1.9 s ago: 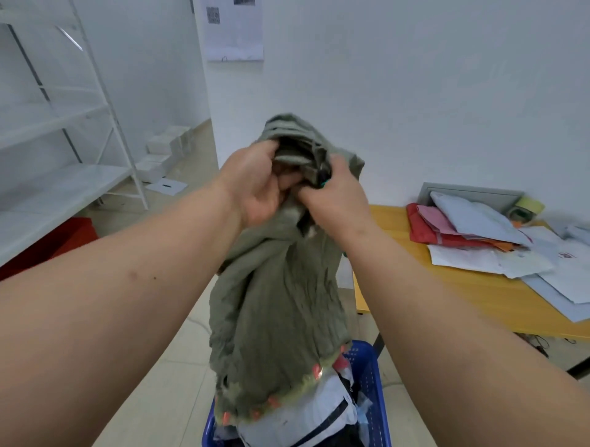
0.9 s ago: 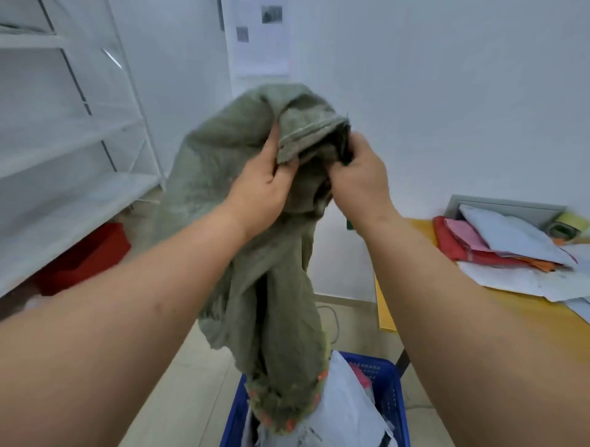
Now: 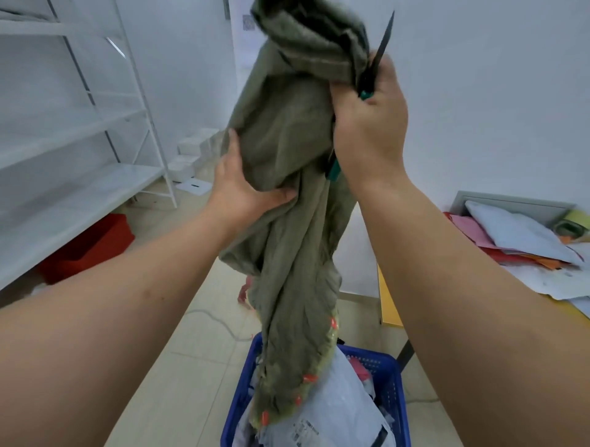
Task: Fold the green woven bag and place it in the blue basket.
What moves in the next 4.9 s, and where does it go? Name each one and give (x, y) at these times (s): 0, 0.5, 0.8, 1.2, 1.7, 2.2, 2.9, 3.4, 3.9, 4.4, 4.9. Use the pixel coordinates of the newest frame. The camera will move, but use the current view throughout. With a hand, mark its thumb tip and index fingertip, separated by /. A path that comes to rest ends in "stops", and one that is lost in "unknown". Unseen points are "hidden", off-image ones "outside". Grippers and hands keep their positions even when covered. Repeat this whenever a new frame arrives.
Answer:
green woven bag: (293, 221) (308, 222) (297, 265) (286, 294) (283, 334) (280, 354) (279, 360) (268, 348) (261, 335) (257, 317) (280, 265)
green utility knife: (361, 101) (356, 75) (361, 169) (353, 213) (333, 226) (325, 293) (334, 315) (306, 275) (310, 283) (316, 249) (321, 222)
left hand: (301, 190)/(232, 122) (301, 205)/(264, 157) (268, 174)/(271, 168) (280, 229)/(240, 190) (281, 254)/(275, 259) (272, 268)/(252, 254) (277, 284)/(273, 303) (263, 306)/(255, 300) (251, 300)/(258, 270) (266, 255)/(260, 257) (271, 218)/(270, 246)
right hand: (339, 73)/(340, 66) (331, 32)/(338, 14) (348, 143)/(346, 132) (334, 217)/(331, 211) (310, 242)/(322, 218) (295, 303)/(294, 294) (294, 324)/(295, 305) (275, 288)/(294, 263) (280, 302)/(279, 304) (249, 281)/(271, 261) (293, 226)/(288, 233)

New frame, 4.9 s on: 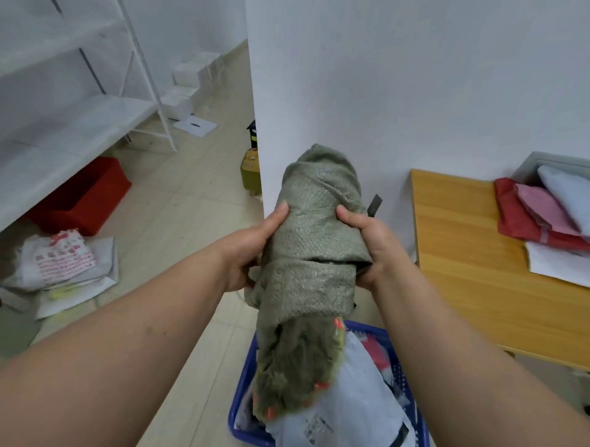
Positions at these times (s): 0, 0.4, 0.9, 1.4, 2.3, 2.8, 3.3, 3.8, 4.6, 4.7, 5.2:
green woven bag: (307, 272) (291, 280) (254, 251) (224, 235) (241, 219) (287, 208) (292, 249) (280, 223) (312, 229) (311, 227) (290, 219)
green utility knife: (372, 210) (341, 259) (294, 254) (266, 260) (277, 246) (305, 270) (327, 280) (349, 290) (342, 270) (338, 268) hidden
white plastic bag with red print: hidden hidden hidden (238, 373) (243, 342) (239, 216) (268, 268) (301, 324) (251, 340) (250, 343) (284, 261)
left hand: (297, 205)/(292, 237) (291, 226)/(288, 212) (253, 194)/(238, 177) (224, 206)/(213, 165) (241, 182)/(255, 186) (302, 239)/(294, 170) (298, 187)/(291, 184) (299, 197)/(266, 154) (259, 197)/(267, 179) (240, 225)/(252, 204) (219, 292)/(246, 255)
right hand: (330, 215)/(319, 221) (303, 218)/(324, 216) (284, 202)/(285, 205) (252, 200)/(266, 211) (265, 182)/(262, 192) (285, 189)/(308, 209) (311, 223)/(299, 221) (340, 238)/(339, 247) (327, 218)/(337, 211) (328, 216)/(331, 212) (310, 210)/(305, 205)

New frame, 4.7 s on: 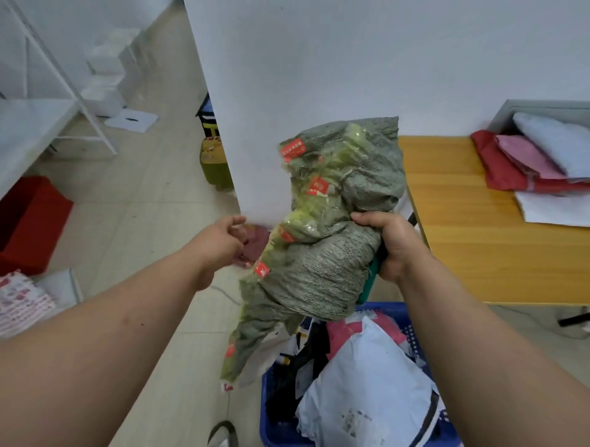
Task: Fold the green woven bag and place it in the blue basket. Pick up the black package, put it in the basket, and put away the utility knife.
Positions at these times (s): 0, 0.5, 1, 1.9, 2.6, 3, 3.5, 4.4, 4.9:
green woven bag: (327, 235) (290, 228) (317, 243) (382, 262) (417, 225) (299, 251) (180, 240) (212, 187) (263, 222)
green utility knife: (371, 277) hidden hidden (409, 322) (414, 299) (332, 301) (212, 279) (230, 218) (281, 239)
white plastic bag with red print: (263, 355) (275, 257) (283, 293) (239, 322) (308, 366) (311, 389) stops
left hand: (240, 247)/(247, 218) (231, 329)/(248, 275) (268, 308)/(271, 281) (253, 314)/(247, 317) (299, 327)/(294, 321) (254, 244)/(244, 249) (161, 215)/(182, 229) (202, 176)/(215, 189) (235, 229)/(237, 232)
right hand: (348, 221)/(345, 211) (329, 218)/(316, 212) (355, 226)/(344, 214) (402, 259)/(418, 252) (413, 237)/(439, 227) (309, 250)/(321, 237) (189, 234)/(196, 244) (226, 194)/(230, 201) (279, 226)/(285, 222)

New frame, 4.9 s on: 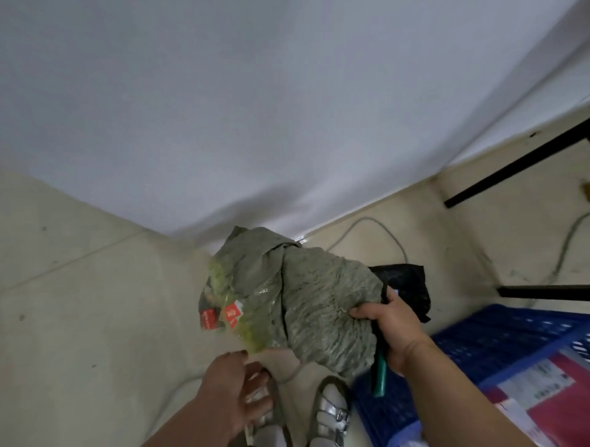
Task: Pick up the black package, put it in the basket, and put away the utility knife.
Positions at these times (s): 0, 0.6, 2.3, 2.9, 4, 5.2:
green woven bag: (295, 300) (299, 283) (283, 318) (310, 363) stops
green utility knife: (380, 355) (353, 284) (352, 328) (403, 384) outside outside
black package with white label: (401, 290) (401, 290) (382, 290) (391, 323) outside outside
left hand: (245, 356)/(251, 351) (302, 303)/(287, 273) (300, 323)/(280, 316) (350, 316)/(359, 323) outside outside
right hand: (350, 317)/(351, 290) (325, 276)/(323, 265) (370, 315)/(376, 320) (424, 330)/(428, 312) outside outside

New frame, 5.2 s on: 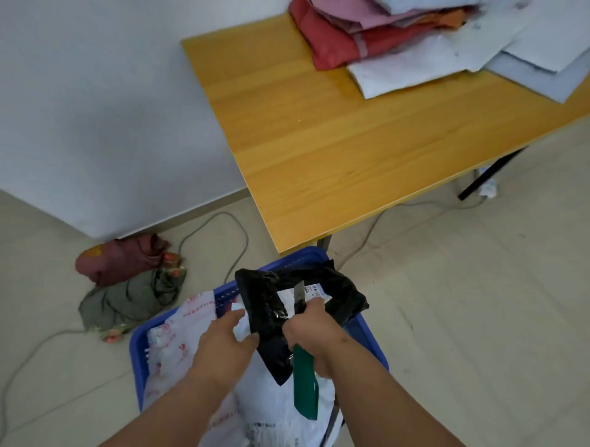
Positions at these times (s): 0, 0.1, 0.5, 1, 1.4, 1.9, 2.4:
green utility knife: (303, 359) (293, 357) (204, 382) (259, 258) (338, 185) (319, 199) (327, 154)
black package with white label: (297, 309) (300, 305) (311, 308) stops
left hand: (253, 329)/(242, 310) (265, 327)/(266, 328) (195, 406)/(219, 426) (239, 318)/(294, 305) (331, 233)/(369, 216) (312, 236)/(326, 242) (269, 215)/(280, 218)
right hand: (286, 330)/(296, 310) (281, 338)/(282, 313) (222, 351)/(203, 334) (249, 207)/(235, 231) (341, 210)/(311, 178) (324, 216)/(310, 219) (336, 150)/(340, 142)

